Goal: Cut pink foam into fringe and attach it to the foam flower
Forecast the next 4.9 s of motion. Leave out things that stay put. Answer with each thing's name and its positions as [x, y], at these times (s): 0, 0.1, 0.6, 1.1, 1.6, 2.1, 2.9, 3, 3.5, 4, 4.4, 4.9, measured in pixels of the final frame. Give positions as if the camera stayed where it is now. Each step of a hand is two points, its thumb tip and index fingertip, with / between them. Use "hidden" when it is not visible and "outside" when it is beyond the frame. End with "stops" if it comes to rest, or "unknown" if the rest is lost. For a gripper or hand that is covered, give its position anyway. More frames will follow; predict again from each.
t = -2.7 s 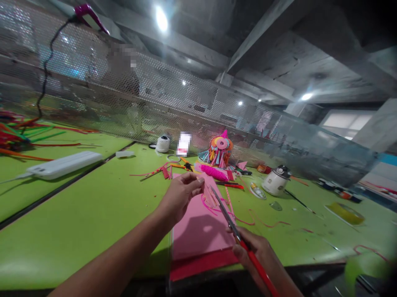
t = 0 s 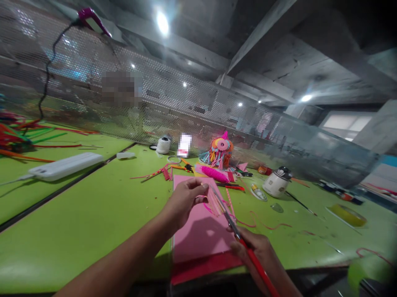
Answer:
red-handled scissors: [239, 238] [239, 237] [239, 239] [255, 250] [247, 244] [246, 246] [244, 245] [244, 245] [243, 245] stops
pink foam fringe piece: [214, 199] [214, 198] [211, 192] [210, 186] [211, 187] [211, 188] [213, 194] [212, 194] [213, 196] stops
left hand: [210, 186]/[209, 189] [210, 186]/[209, 189] [206, 182]/[204, 184] [203, 176]/[200, 177] [205, 178]/[203, 178] [205, 179]/[203, 178] [209, 183]/[205, 185] [209, 183]/[205, 186] [210, 184]/[206, 189] [210, 185]/[204, 192] [210, 186]/[204, 193] [212, 187]/[209, 192]
right hand: [230, 241]/[226, 234] [230, 241]/[226, 234] [232, 246]/[227, 236] [249, 259]/[241, 241] [241, 253]/[232, 239] [240, 255]/[232, 242] [236, 255]/[230, 235] [235, 255]/[229, 236] [234, 255]/[231, 235] [234, 252]/[231, 233] stops

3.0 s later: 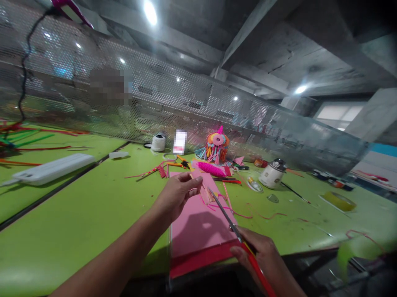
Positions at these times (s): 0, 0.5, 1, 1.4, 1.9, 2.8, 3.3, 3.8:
pink foam fringe piece: [207, 190] [208, 192] [207, 193] [207, 193] [209, 195] [209, 195] [211, 198] [211, 199]
left hand: [203, 179]/[200, 181] [205, 180]/[201, 185] [205, 180]/[199, 188] [205, 182]/[199, 188] [206, 182]/[203, 187] [205, 182]/[204, 188] [210, 186]/[205, 191] [209, 184]/[206, 189]

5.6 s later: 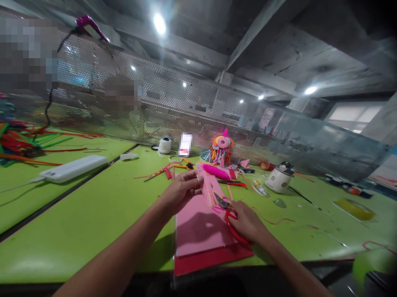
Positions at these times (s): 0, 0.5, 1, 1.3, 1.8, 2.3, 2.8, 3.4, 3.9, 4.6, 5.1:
pink foam fringe piece: [209, 188] [211, 194] [206, 191] [211, 195] [207, 193] [208, 205] [206, 205] [209, 200] stops
left hand: [204, 180]/[203, 178] [208, 183]/[210, 187] [206, 179]/[210, 179] [208, 183]/[213, 188] [212, 186]/[211, 188] [212, 192]/[209, 188] [208, 197]/[214, 197] [214, 192]/[208, 200] [211, 191]/[206, 195] [213, 195]/[208, 195] [215, 200]/[212, 201]
right hand: [229, 215]/[226, 205] [223, 188]/[218, 189] [213, 181]/[211, 181] [217, 186]/[215, 186] [219, 187]/[216, 179] [219, 197]/[213, 191] [218, 194]/[216, 194] [218, 181]/[211, 181] [213, 187]/[213, 189] stops

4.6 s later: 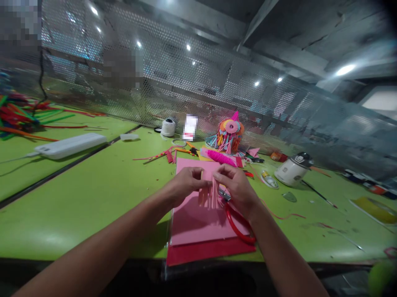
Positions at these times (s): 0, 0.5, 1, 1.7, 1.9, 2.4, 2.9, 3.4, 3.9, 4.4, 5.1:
red-handled scissors: [228, 201] [228, 201] [228, 201] [228, 201] [228, 201] [228, 201] [227, 201] [240, 202] [244, 217] [237, 217] [234, 217]
pink foam fringe piece: [209, 190] [211, 190] [212, 190] [215, 187] [215, 185] [210, 193] [203, 181] [199, 173] [196, 169] [198, 172] [199, 174]
left hand: [214, 184]/[209, 183] [216, 190]/[213, 190] [216, 200]/[217, 193] [221, 203]/[220, 193] [217, 199]/[222, 186] [213, 184]/[208, 186] [203, 174]/[197, 174] [196, 164]/[189, 164] [193, 159]/[189, 161] [195, 162]/[190, 166] [196, 163]/[192, 167]
right hand: [214, 175]/[214, 178] [214, 174]/[216, 179] [215, 173]/[217, 178] [216, 171]/[218, 175] [216, 171]/[218, 175] [209, 177]/[209, 179] [223, 196]/[222, 195] [241, 205]/[231, 193] [236, 225]/[231, 215] [225, 218]/[224, 220] [223, 218]/[222, 219]

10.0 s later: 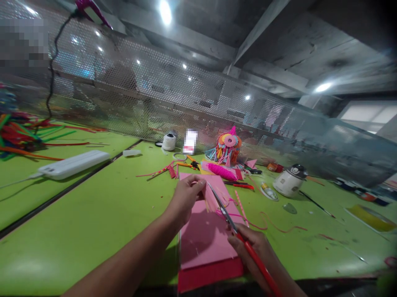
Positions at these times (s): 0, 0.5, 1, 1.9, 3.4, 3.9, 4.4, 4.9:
red-handled scissors: [238, 235] [240, 237] [247, 222] [243, 219] stops
pink foam fringe piece: [211, 196] [211, 193] [214, 195] [217, 207] [218, 206] [215, 203] [217, 193] [217, 195]
left hand: [209, 181]/[205, 186] [208, 178]/[205, 183] [208, 179]/[206, 183] [216, 188]/[215, 192] [219, 193]/[216, 194] [222, 196]/[214, 199] [218, 191]/[222, 190] [217, 194]/[224, 190]
right hand: [229, 237]/[225, 231] [231, 240]/[227, 234] [249, 232]/[243, 219] [221, 190]/[222, 196] [226, 194]/[225, 195] [226, 193]/[221, 190] [229, 189]/[227, 184] [223, 193]/[225, 176]

